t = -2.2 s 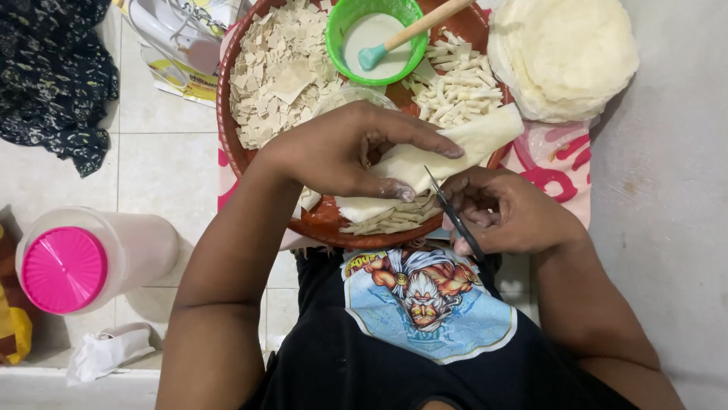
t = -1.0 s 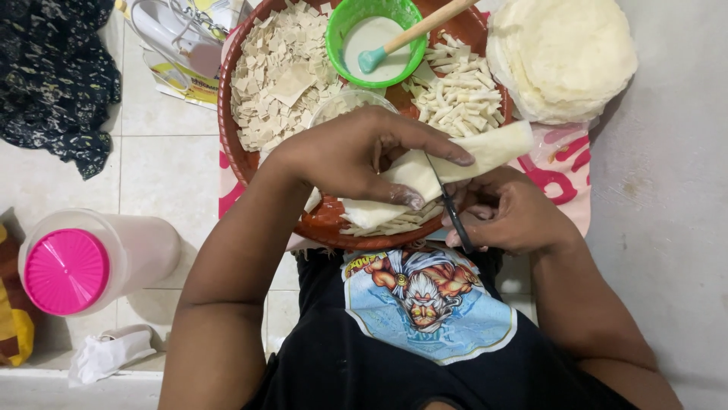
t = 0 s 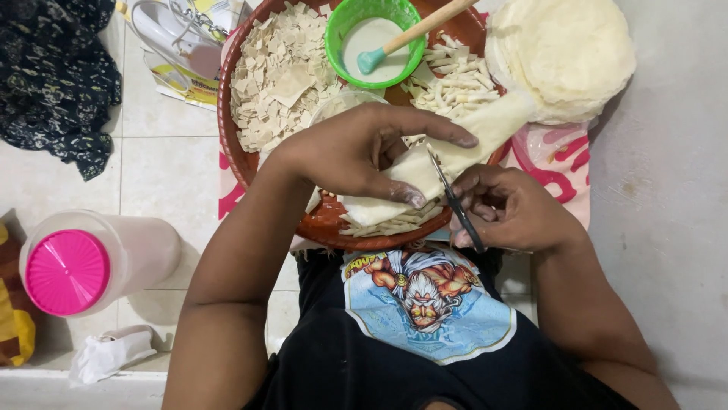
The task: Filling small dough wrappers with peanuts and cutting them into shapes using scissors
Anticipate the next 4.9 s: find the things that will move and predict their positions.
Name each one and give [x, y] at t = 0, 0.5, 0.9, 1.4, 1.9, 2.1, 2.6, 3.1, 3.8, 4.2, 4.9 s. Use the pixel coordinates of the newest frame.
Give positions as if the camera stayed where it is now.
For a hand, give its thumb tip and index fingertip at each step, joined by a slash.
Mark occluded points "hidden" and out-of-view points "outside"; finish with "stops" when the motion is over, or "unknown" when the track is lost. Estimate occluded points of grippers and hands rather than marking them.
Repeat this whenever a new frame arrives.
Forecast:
black-handled scissors: [452, 199] [453, 202] [536, 124] [587, 115] [601, 106] [598, 76] [552, 100] [424, 120] [428, 178] [405, 180] [400, 181]
folded dough wrapper: [419, 173] [403, 180] [412, 184] [405, 177] [380, 173] [377, 170] [381, 156] [388, 147] [367, 99] [372, 121] [364, 124]
folded dough wrapper half: hidden hidden [492, 130] [525, 143] [550, 135] [547, 104] [539, 101] [560, 99] stops
left hand: [404, 205]/[457, 144] [402, 200]/[457, 132] [418, 208]/[469, 144] [415, 194]/[455, 142] [384, 175]/[413, 135] [385, 170]/[414, 129] [388, 160]/[406, 103] [394, 160]/[396, 92] [354, 120]/[356, 104] [358, 139]/[358, 126] [353, 133]/[352, 107]
right hand: [464, 243]/[455, 200] [467, 239]/[455, 205] [517, 151]/[518, 109] [546, 148]/[570, 119] [570, 131]/[592, 110] [571, 95]/[599, 71] [545, 116]/[558, 81] [416, 153]/[426, 111] [415, 199]/[417, 157] [406, 214]/[404, 172] [401, 212]/[397, 179]

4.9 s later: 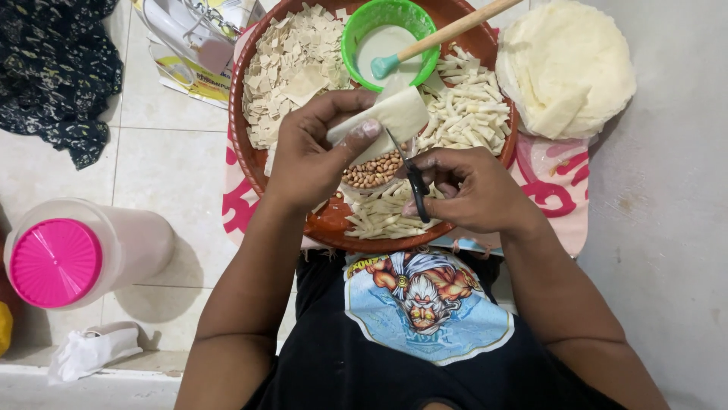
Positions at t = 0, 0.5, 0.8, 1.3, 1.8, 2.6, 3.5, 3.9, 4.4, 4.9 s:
black-handled scissors: [413, 179] [420, 187] [418, 187] [384, 194] [334, 181] [514, 158] [650, 104] [628, 93] [622, 82] [457, 201]
folded dough wrapper: [387, 120] [397, 137] [394, 142] [363, 153] [317, 151] [293, 171] hidden hidden hidden hidden
folded dough wrapper half: [561, 110] [561, 110] [561, 110] [561, 110] [561, 110] [561, 110] [561, 110] [582, 113] [542, 111] [404, 118]
left hand: [375, 127]/[374, 102] [383, 150]/[391, 103] [379, 155]/[390, 109] [349, 171]/[358, 127] [303, 156]/[312, 137] [273, 145]/[274, 121] [565, 120]/[577, 108] [569, 108]/[577, 104] [525, 139]/[535, 113] [381, 137]/[381, 117]
right hand: [412, 210]/[410, 177] [415, 226]/[415, 190] [414, 229]/[411, 198] [383, 234]/[380, 207] [336, 214]/[340, 202] [502, 174]/[494, 148] [622, 116]/[647, 97] [608, 106]/[641, 82] [573, 105]/[621, 71] [453, 235]/[439, 189]

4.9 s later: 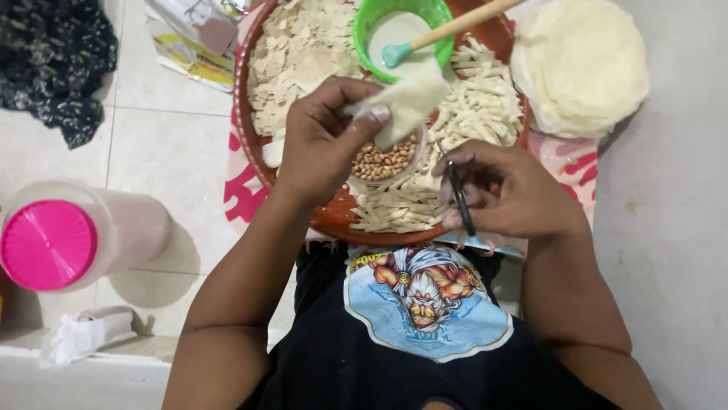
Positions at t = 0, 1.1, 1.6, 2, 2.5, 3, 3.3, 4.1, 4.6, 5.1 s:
black-handled scissors: [457, 191] [400, 191] [343, 186] [335, 187] [350, 214] [558, 146] [573, 161] [447, 142] [471, 135] [481, 110]
folded dough wrapper half: [404, 102] [377, 151] [323, 153] [315, 153] [294, 151] [291, 134] [333, 119] [413, 157] [421, 145] [426, 157]
left hand: [381, 121]/[382, 100] [358, 169]/[349, 121] [298, 144]/[310, 117] [295, 148]/[304, 123] [279, 150]/[287, 126] [268, 112]/[294, 94] [313, 100]/[349, 84] [417, 142]/[441, 133] [419, 152]/[422, 134] [410, 155]/[427, 140]
right hand: [451, 226]/[439, 178] [407, 232]/[394, 199] [349, 225]/[346, 198] [333, 218]/[335, 203] [351, 239]/[354, 227] [557, 176]/[573, 151] [569, 189]/[583, 189] [430, 163]/[450, 130] [433, 158]/[460, 129] [452, 141]/[463, 119]

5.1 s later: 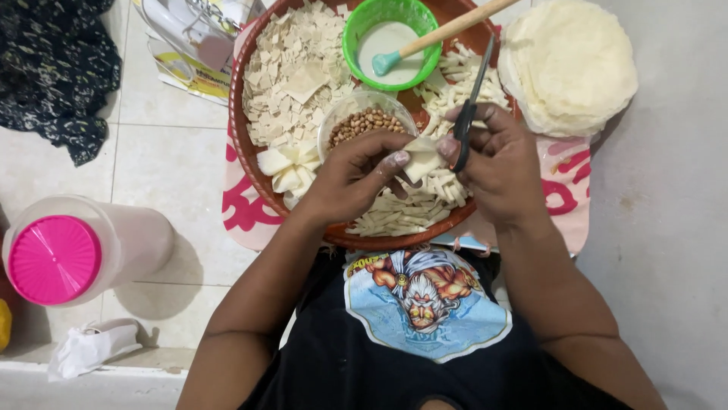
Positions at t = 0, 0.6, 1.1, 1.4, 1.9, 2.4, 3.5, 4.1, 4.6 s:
black-handled scissors: [469, 110] [467, 107] [465, 103] [451, 154] [421, 178] [433, 180] [468, 115] [459, 111] [460, 107]
folded dough wrapper half: [422, 158] [422, 161] [415, 152] [396, 119] [388, 114] [387, 115] [419, 156] stops
left hand: [401, 156]/[417, 141] [398, 155]/[419, 136] [400, 142]/[408, 130] [377, 118]/[396, 115] [365, 118]/[379, 108] [364, 118]/[380, 110] [400, 153]/[409, 138] [394, 143]/[412, 131] [391, 163]/[417, 131]
right hand: [441, 141]/[451, 119] [436, 140]/[451, 114] [437, 132]/[450, 111] [431, 199]/[436, 156] [443, 209]/[439, 169] [454, 214]/[447, 169] [441, 158]/[454, 114] [436, 154]/[447, 111] [437, 149]/[449, 107]

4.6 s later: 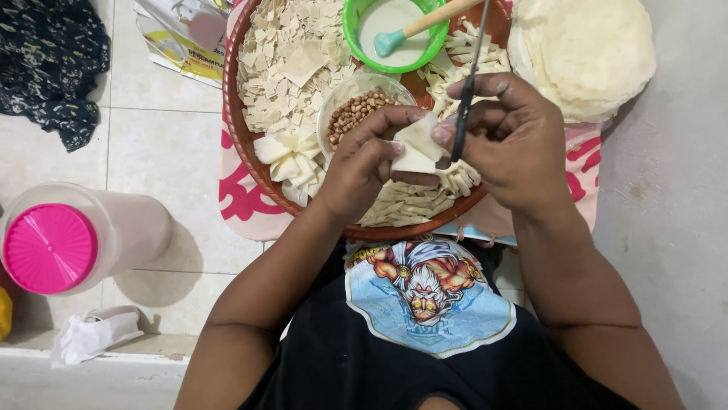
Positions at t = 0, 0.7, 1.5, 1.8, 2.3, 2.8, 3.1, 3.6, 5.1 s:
black-handled scissors: [468, 91] [506, 72] [490, 184] [468, 191] [465, 189] [466, 186] [466, 182] [466, 186] [414, 200]
folded dough wrapper half: [417, 146] [440, 143] [420, 122] [423, 119] [425, 128] [435, 129] [434, 132] [439, 129] [406, 146]
left hand: [393, 151]/[420, 117] [413, 155]/[426, 119] [410, 128]/[413, 111] [409, 125]/[415, 111] [410, 148]/[420, 106] [414, 139]/[426, 109] [406, 131]/[422, 107] [424, 153]/[435, 117] [382, 187]/[393, 133]
right hand: [442, 136]/[455, 91] [475, 123]/[489, 75] [494, 226]/[469, 178] [478, 226]/[459, 204] [473, 225]/[451, 197] [478, 219]/[452, 193] [475, 219]/[454, 196] [469, 228]/[454, 204] [422, 240]/[413, 223]

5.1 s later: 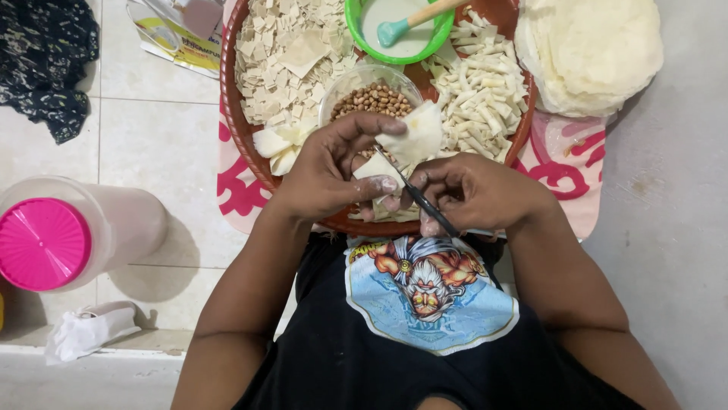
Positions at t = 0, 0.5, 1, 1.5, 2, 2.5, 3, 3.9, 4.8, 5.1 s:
black-handled scissors: [416, 195] [488, 185] [505, 168] [502, 164] [507, 161] [504, 131] [503, 133] [468, 139] [441, 172] [449, 178]
folded dough wrapper half: [409, 139] [349, 118] [362, 159] [374, 94] [371, 106] [371, 106] [371, 106] [371, 106] hidden hidden
small folded dough piece: hidden hidden hidden hidden [296, 149] [298, 145] [302, 147] [285, 112] [391, 119] [395, 121]
left hand: [385, 181]/[396, 125] [329, 147]/[334, 112] [343, 163]/[358, 150] [348, 98]/[378, 60] [339, 86]/[357, 56] [288, 156]/[287, 136] [305, 152]/[303, 139] [277, 107]/[277, 97] [382, 99]/[394, 76] [386, 102]/[400, 79]
right hand: [424, 236]/[415, 218] [496, 229]/[459, 192] [505, 215]/[481, 178] [498, 208]/[479, 173] [502, 202]/[484, 166] [487, 169]/[481, 134] [485, 171]/[480, 136] [454, 181]/[446, 147] [456, 220]/[424, 190] [465, 228]/[428, 196]

